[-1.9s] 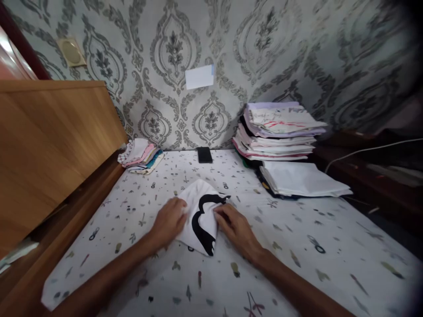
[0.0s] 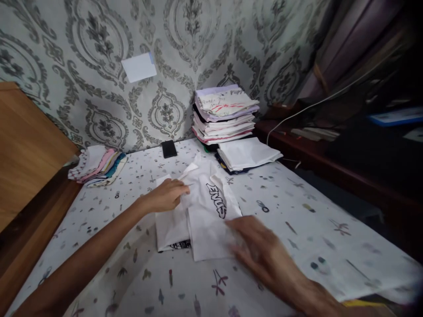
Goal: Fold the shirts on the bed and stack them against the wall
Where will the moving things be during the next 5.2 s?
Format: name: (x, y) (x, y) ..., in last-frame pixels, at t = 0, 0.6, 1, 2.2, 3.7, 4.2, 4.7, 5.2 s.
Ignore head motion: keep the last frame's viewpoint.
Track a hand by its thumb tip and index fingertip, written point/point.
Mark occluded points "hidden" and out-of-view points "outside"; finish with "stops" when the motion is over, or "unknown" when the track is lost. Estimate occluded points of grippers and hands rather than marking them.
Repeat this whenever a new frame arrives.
white T-shirt with black print: (200, 210) (182, 231) (177, 244) (181, 233) (176, 239) (171, 255) (177, 260) (181, 245)
left hand: (178, 194)/(187, 195) (100, 236)/(109, 238) (110, 216)/(112, 220) (125, 204)/(127, 196) (134, 268)/(137, 266) unknown
right hand: (233, 243)/(226, 224) (268, 261)/(272, 253) (230, 263)/(221, 247) (188, 166)/(191, 160) (243, 257)/(253, 249) (251, 286)/(261, 267) unknown

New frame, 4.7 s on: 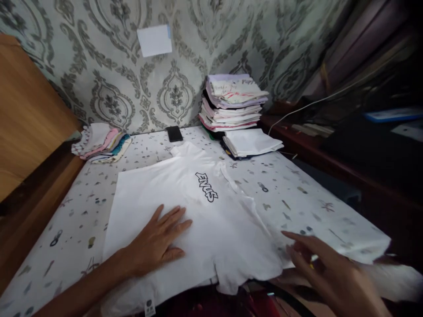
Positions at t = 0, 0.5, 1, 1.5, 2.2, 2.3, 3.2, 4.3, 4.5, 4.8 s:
white T-shirt with black print: (188, 225) (187, 217) (183, 214) (187, 219) (189, 231) (192, 231) (187, 232) (185, 223) (182, 203) (182, 208)
left hand: (182, 250)/(192, 221) (148, 182)/(148, 172) (132, 170)/(133, 172) (123, 187)/(125, 187) (117, 195)/(123, 195) (118, 198)/(124, 199) (121, 190)/(122, 192) (124, 181)/(117, 185) (120, 167)/(116, 170) (142, 166)/(141, 158)

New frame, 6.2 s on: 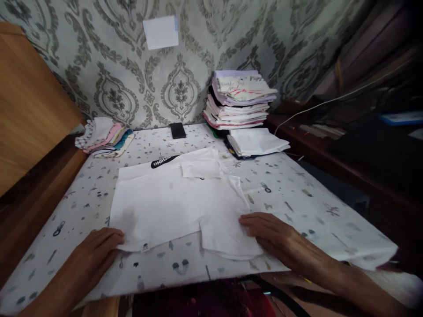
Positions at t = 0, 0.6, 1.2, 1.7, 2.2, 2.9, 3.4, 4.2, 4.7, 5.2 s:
white T-shirt with black print: (183, 203) (175, 180) (176, 182) (177, 182) (176, 180) (177, 179) (181, 180) (197, 175) stops
left hand: (113, 250)/(122, 243) (126, 189)/(121, 189) (130, 192)/(124, 186) (131, 193)/(122, 186) (129, 192)/(130, 183) (126, 197)/(125, 181) (124, 170)/(122, 169) (174, 152)/(169, 153) (173, 158)/(174, 153) (181, 182)/(176, 167)
right hand: (261, 246)/(245, 232) (218, 157)/(218, 161) (235, 177)/(230, 170) (236, 181)/(231, 173) (222, 175)/(217, 170) (197, 178)/(194, 167) (117, 218)/(117, 216) (181, 197)/(179, 193) (189, 198)/(183, 192) (186, 172)/(182, 173)

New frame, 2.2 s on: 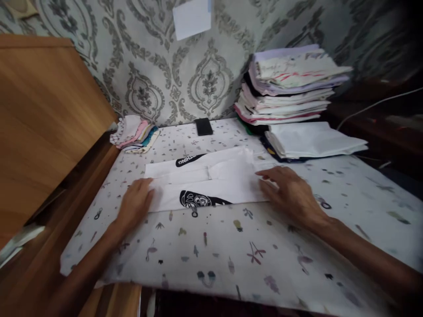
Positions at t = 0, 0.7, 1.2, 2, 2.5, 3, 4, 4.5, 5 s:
white T-shirt with black print: (202, 182) (203, 181) (206, 181) (226, 179) (225, 179) stops
left hand: (155, 190)/(156, 181) (152, 194)/(151, 178) (150, 167)/(149, 166) (200, 152)/(195, 153) (199, 158)/(200, 152) (208, 184)/(202, 168) (175, 158)/(177, 159) (179, 160)/(177, 159) (175, 160)/(177, 159)
right hand: (258, 181)/(252, 175) (226, 181)/(223, 168) (143, 214)/(144, 211) (208, 202)/(206, 197) (217, 204)/(210, 196) (213, 174)/(209, 175) (197, 165)/(195, 158) stops

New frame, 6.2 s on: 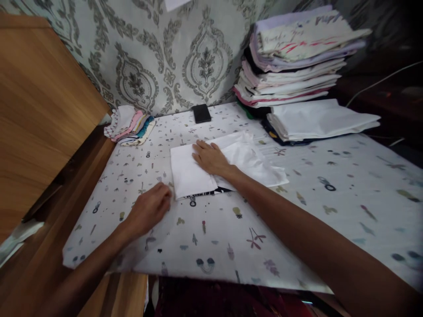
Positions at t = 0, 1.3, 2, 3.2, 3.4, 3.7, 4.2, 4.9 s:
white T-shirt with black print: (221, 166) (220, 166) (244, 164) (240, 163) (242, 163) (240, 161) (247, 161) (241, 162)
right hand: (195, 154)/(192, 147) (221, 140)/(212, 138) (271, 133)/(244, 132) (233, 153)/(238, 141) (233, 155)/(238, 143) (235, 151)/(238, 144) (250, 137)/(242, 141) (241, 150)/(237, 147)

